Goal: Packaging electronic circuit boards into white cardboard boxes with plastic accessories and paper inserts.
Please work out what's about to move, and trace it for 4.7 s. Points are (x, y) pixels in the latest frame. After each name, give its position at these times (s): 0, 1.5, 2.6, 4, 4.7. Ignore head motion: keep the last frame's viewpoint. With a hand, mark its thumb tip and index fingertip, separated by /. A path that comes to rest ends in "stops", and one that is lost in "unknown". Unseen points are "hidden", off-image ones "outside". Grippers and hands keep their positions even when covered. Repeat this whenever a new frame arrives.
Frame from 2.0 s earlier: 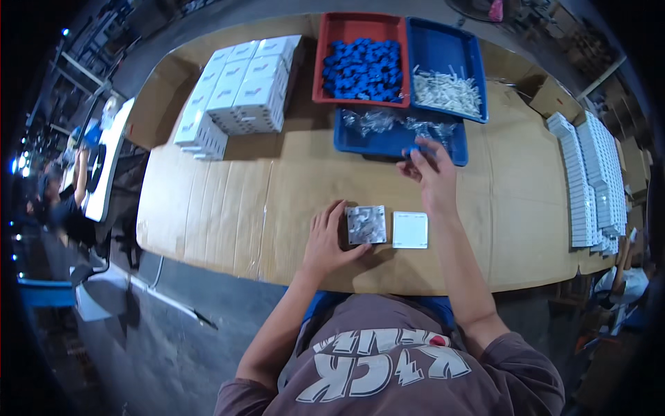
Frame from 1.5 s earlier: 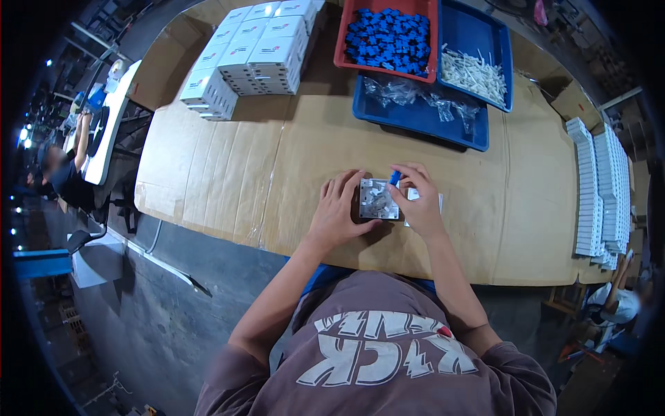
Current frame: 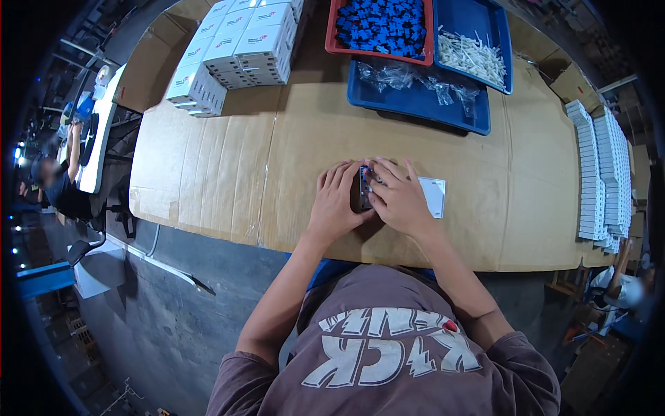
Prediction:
white plastic box base with accessories: (366, 189) (378, 188) (382, 209) (386, 220) (386, 220)
white square box lid: (430, 198) (435, 192) (437, 175) (387, 208) (384, 204)
small blue connector: (366, 172) (370, 170) (402, 223) (406, 232) (404, 231)
left hand: (375, 209)/(362, 161) (389, 211)/(359, 171) (346, 184)/(395, 190) (356, 193)/(394, 195) (356, 192)/(393, 195)
right hand: (371, 195)/(369, 182) (442, 198)/(444, 195) (460, 165)/(426, 139) (390, 207)/(372, 195) (386, 204)/(368, 195)

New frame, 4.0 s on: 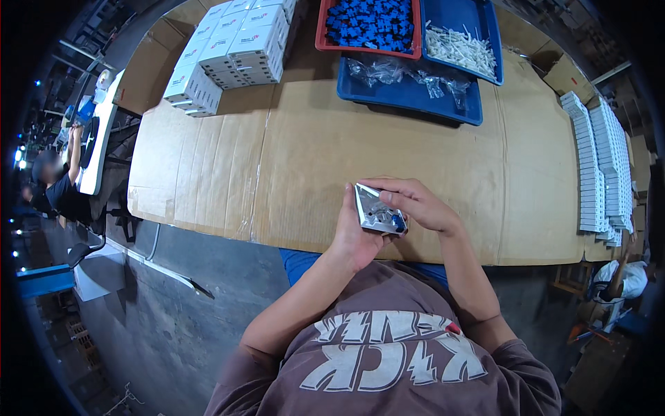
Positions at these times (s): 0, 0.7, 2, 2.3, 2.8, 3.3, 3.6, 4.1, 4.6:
white plastic box base with accessories: (378, 212) (378, 212) (354, 219) (354, 218) (381, 193) (389, 200) (390, 203) (385, 190) (403, 180)
white square box lid: (376, 194) (373, 190) (360, 213) (362, 212) (389, 196) (394, 204) (396, 210) (397, 197) (402, 192)
small blue connector: (399, 224) (397, 223) hidden hidden hidden hidden hidden hidden (391, 177)
left hand: (347, 184)/(386, 187) (347, 184)/(385, 187) (326, 191)/(362, 188) (328, 188)/(363, 186) (392, 208)/(388, 173) (390, 214)/(398, 174) (393, 220)/(404, 179) (381, 214)/(377, 177) (387, 203)/(377, 179)
right hand: (380, 195)/(363, 186) (376, 192)/(358, 185) (361, 231)/(343, 196) (361, 231)/(345, 196) (388, 217)/(397, 165) (397, 208)/(390, 182) (408, 200)/(398, 190) (411, 206)/(410, 183) (418, 196)/(419, 169)

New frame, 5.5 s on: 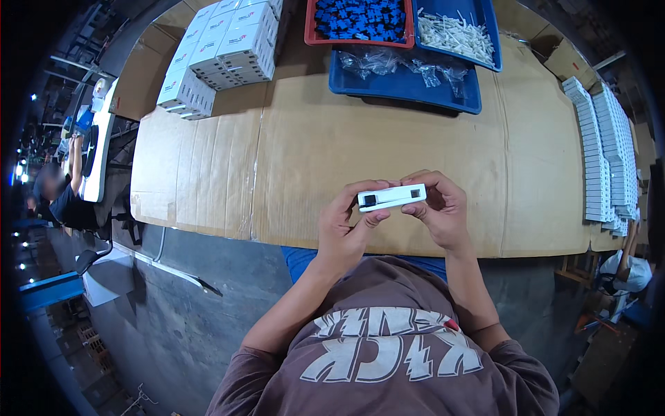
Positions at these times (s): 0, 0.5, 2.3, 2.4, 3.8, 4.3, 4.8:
white plastic box base with accessories: (392, 196) (394, 187) (410, 164) (421, 167) (581, 139) (585, 105) (585, 102)
white square box lid: (393, 203) (394, 194) (395, 169) (399, 171) (564, 136) (573, 106) (575, 103)
left hand: (387, 213)/(381, 185) (385, 208)/(378, 182) (377, 196)/(367, 170) (381, 201)/(371, 172) (483, 228)/(494, 211) (476, 229)/(483, 198) (473, 232)/(481, 200)
right hand: (401, 211)/(405, 187) (408, 190)/(418, 153) (394, 202)/(416, 151) (387, 206)/(413, 151) (557, 127)/(570, 143) (569, 99)/(583, 113) (566, 94)/(579, 109)

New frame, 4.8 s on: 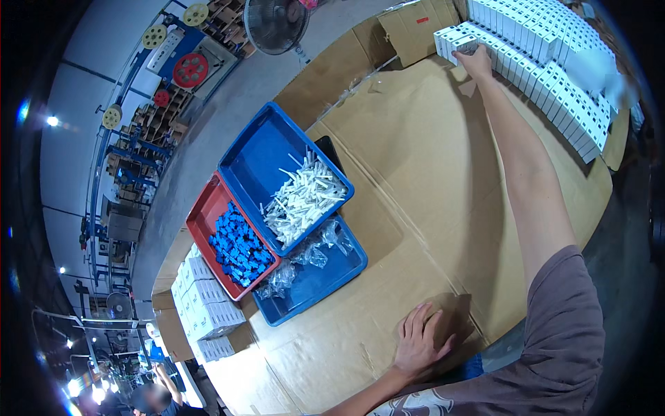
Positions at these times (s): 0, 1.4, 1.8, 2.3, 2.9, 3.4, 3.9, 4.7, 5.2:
white plastic box base with accessories: (465, 45) (454, 71) hidden hidden hidden hidden hidden hidden hidden
closed white box with logo: hidden hidden hidden hidden (166, 284) hidden hidden (150, 283) (217, 350)
left hand: (452, 336)/(438, 310) (433, 334)/(421, 313) (321, 360)/(309, 355) (290, 360)/(273, 357) (294, 363)/(280, 357) (290, 364)/(279, 359) (289, 366)/(280, 361) (283, 362)/(275, 358) (279, 369)/(253, 372)
right hand: (451, 54)/(476, 47) (419, 336)/(414, 330) (405, 335)/(398, 331) (326, 314)/(319, 311) (175, 259)/(175, 256) (184, 254)/(173, 265) (188, 260)/(182, 271) (156, 280)/(140, 279) (219, 373)/(198, 354)

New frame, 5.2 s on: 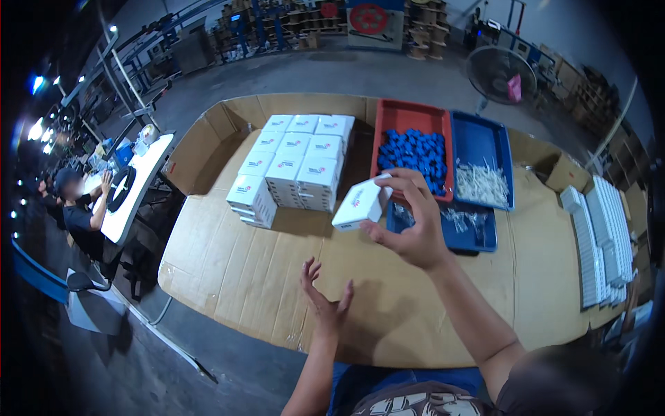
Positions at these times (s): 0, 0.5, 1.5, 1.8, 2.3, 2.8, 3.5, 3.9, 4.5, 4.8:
closed white box with logo: (362, 205) (410, 298) (423, 324) (428, 330) (420, 332) (417, 328) (416, 335) stops
left hand: (350, 282)/(315, 264) (428, 317)/(398, 273) (420, 320)/(435, 313) (426, 324)/(439, 319) (412, 326)/(433, 317) (431, 340)/(420, 316) (415, 322)/(426, 320) (417, 327)/(430, 325) stops
right hand: (364, 228)/(380, 186) (429, 310)/(428, 298) (426, 354)/(439, 312) (437, 363)/(443, 319) (431, 365)/(425, 333) (451, 342)/(433, 315) (413, 360)/(430, 319) (414, 359)/(430, 319) (425, 359)/(429, 321) (426, 359)/(428, 322)

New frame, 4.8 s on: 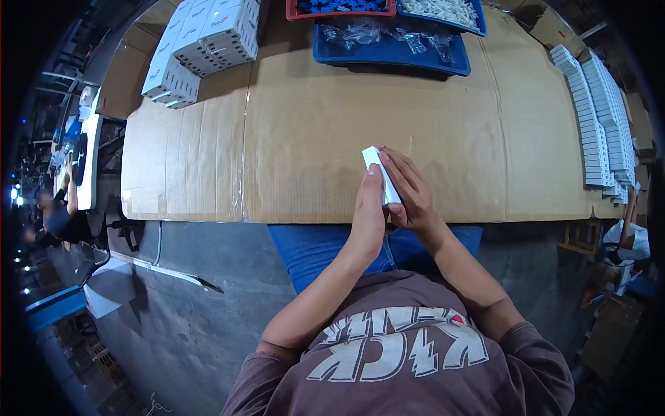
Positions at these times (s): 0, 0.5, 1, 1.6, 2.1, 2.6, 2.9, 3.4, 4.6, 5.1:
closed white box with logo: (381, 177) (369, 172) (363, 167) (371, 173) (368, 185) (369, 175) (359, 168) (395, 191) (359, 167) (357, 169)
left hand: (369, 167)/(390, 165) (366, 164)/(359, 139) (369, 175)/(346, 141) (394, 196)/(358, 140) (372, 209)/(357, 151) (375, 206)/(352, 143) (350, 182)/(347, 138) (376, 171)/(403, 167) (350, 162)/(342, 142) (348, 164)/(372, 169)
right hand: (386, 205)/(381, 153) (387, 202)/(378, 150) (376, 197)/(368, 162) (376, 177)/(369, 159) (378, 192)/(369, 169) (385, 179)/(369, 162) (381, 211)/(376, 164) (391, 228)/(393, 159) (385, 193)/(374, 155) (380, 189)/(372, 162)

